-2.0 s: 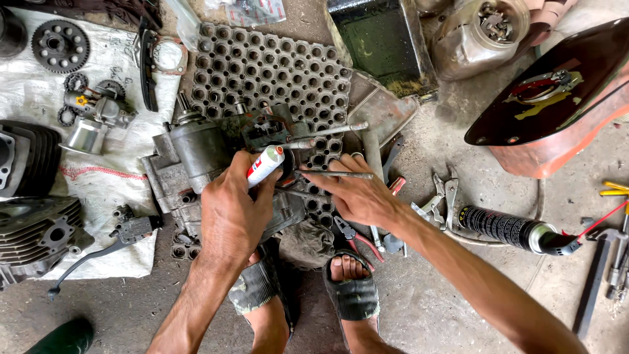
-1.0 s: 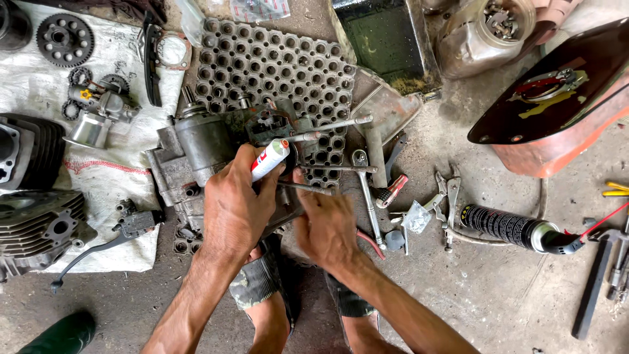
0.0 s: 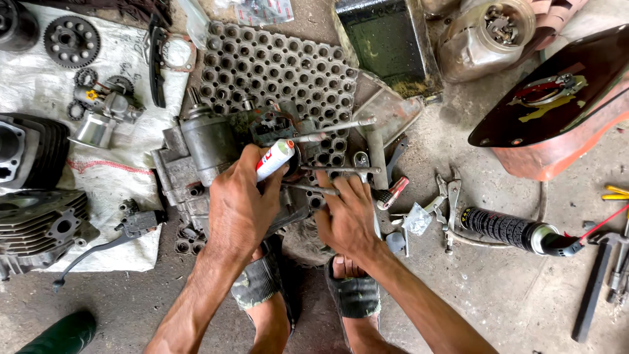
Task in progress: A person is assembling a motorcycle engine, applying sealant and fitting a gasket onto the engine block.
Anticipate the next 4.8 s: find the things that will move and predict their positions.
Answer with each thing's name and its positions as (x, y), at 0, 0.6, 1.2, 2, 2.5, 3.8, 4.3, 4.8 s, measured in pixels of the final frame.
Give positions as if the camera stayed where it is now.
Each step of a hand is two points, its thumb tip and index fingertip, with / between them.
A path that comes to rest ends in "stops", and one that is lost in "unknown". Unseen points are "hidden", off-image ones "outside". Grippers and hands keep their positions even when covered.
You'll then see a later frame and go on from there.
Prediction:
white and red sealant tube: (272, 160) (273, 162) (276, 159) (272, 162) (270, 163) (268, 245) (260, 252) (211, 233)
left hand: (282, 169)/(269, 167) (282, 169)/(268, 166) (282, 169)/(268, 165) (280, 168)/(266, 166) (287, 172)/(271, 168) (276, 262)/(281, 249) (260, 271)/(270, 268) (226, 253)/(232, 239)
right hand: (327, 210)/(313, 175) (285, 208)/(301, 159) (325, 208)/(315, 196) (332, 163)/(309, 154) (326, 167)/(306, 156) (280, 252)/(285, 203) (268, 261)/(275, 219) (271, 240)/(267, 196)

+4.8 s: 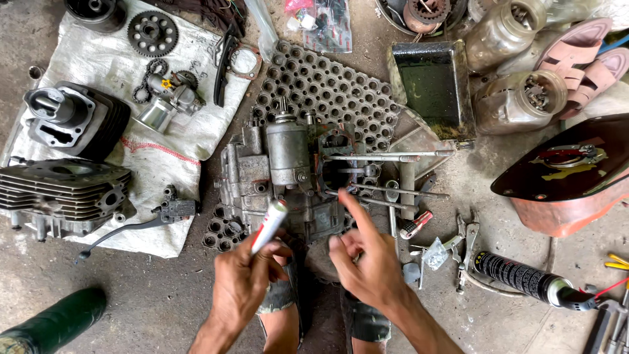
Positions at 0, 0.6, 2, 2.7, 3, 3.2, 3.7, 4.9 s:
left hand: (281, 248)/(285, 236) (276, 245)/(286, 249) (276, 242)/(282, 234) (277, 246)/(281, 232) stops
right hand: (336, 241)/(340, 200) (321, 221)/(330, 171) (341, 237)/(336, 198) (335, 232)/(325, 194) (329, 234)/(322, 197) (320, 237)/(321, 192) (359, 217)/(354, 178) (379, 191)/(326, 187)

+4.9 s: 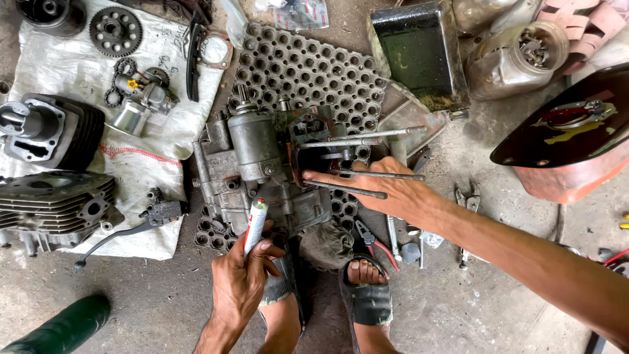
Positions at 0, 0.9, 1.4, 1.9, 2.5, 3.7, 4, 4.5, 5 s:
white and red sealant tube: (255, 227) (258, 230) (250, 233) (253, 235) (256, 234) (261, 236) (259, 239) (258, 231) (178, 186)
grey engine block with long studs: (273, 169) (273, 169) (273, 169) (273, 169) (273, 169) (273, 169) (273, 169) (273, 169) (290, 165)
left hand: (266, 240)/(270, 223) (269, 243)/(274, 228) (264, 246)/(268, 229) (265, 247)/(273, 231) (268, 247)/(273, 229) (273, 247)/(281, 231) (269, 247)/(276, 231) (274, 245)/(277, 229) (210, 180)/(215, 166)
right hand: (370, 175)/(310, 177) (311, 238)/(296, 197) (301, 225)/(311, 174) (341, 220)/(326, 187) (339, 202)/(318, 183) (318, 212)/(323, 174) (338, 222)/(336, 188) (377, 182)/(349, 165) (517, 135)/(492, 44)

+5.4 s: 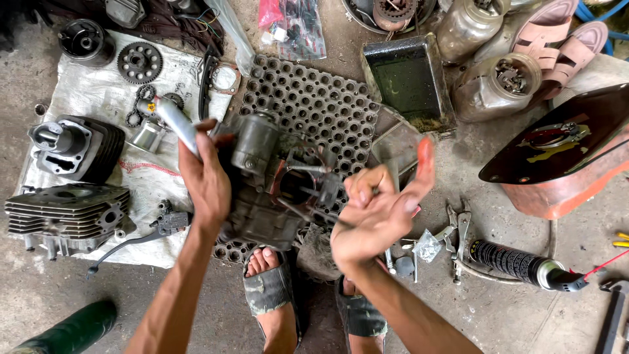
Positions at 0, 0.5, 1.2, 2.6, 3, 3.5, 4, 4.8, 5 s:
white and red sealant tube: (179, 125) (216, 135) (288, 220) (213, 151) (188, 139) (202, 96) stops
grey engine block with long studs: (270, 184) (270, 203) (269, 203) (257, 197) (256, 198) (242, 182) stops
left hand: (195, 137)/(208, 127) (230, 155)/(237, 145) (283, 252)/(293, 241) (226, 167)/(227, 158) (211, 155)/(226, 144) (207, 108)/(230, 105) stops
right hand: (411, 204)/(425, 147) (370, 273)/(372, 203) (317, 233)/(324, 190) (349, 199)/(303, 198) (342, 205)/(333, 152) (330, 213)/(311, 165) (322, 193)/(268, 180) (322, 203)/(279, 197) (321, 201)/(279, 205)

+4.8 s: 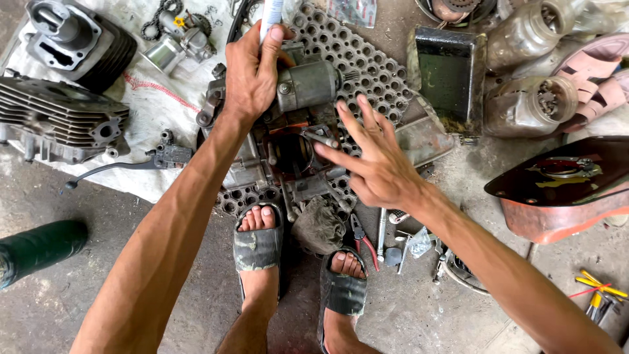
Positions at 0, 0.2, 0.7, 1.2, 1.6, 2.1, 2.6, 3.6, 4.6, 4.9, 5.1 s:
white and red sealant tube: (272, 14) (273, 9) (276, 7) (273, 11) (275, 9) (273, 8) (274, 5) outside outside (264, 7) (265, 13)
grey engine block with long studs: (283, 126) (284, 122) (287, 123) (284, 124) (285, 123) (284, 124) (285, 123) (298, 125) (294, 124) (278, 125) (273, 126)
right hand: (355, 168)/(320, 148) (356, 165)/(325, 154) (361, 163)/(324, 139) (349, 171)/(316, 174) (353, 169)/(322, 152) (368, 145)/(337, 128) (365, 151)/(336, 133) (363, 165)/(350, 136) (359, 171)/(344, 154) (352, 132)/(296, 156) (347, 131)/(298, 164)

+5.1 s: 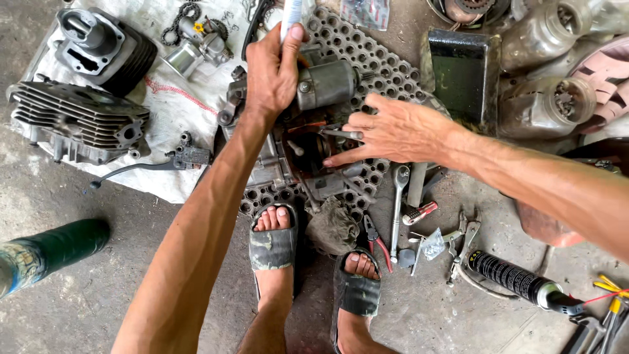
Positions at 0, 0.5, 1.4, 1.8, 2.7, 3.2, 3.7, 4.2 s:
right hand: (370, 129)/(322, 161) (385, 169)/(332, 167) (379, 159)/(364, 116) (370, 121)/(325, 109) (387, 122)/(336, 126) (374, 129)/(337, 121) (361, 135)/(333, 136) (356, 152)/(324, 150)

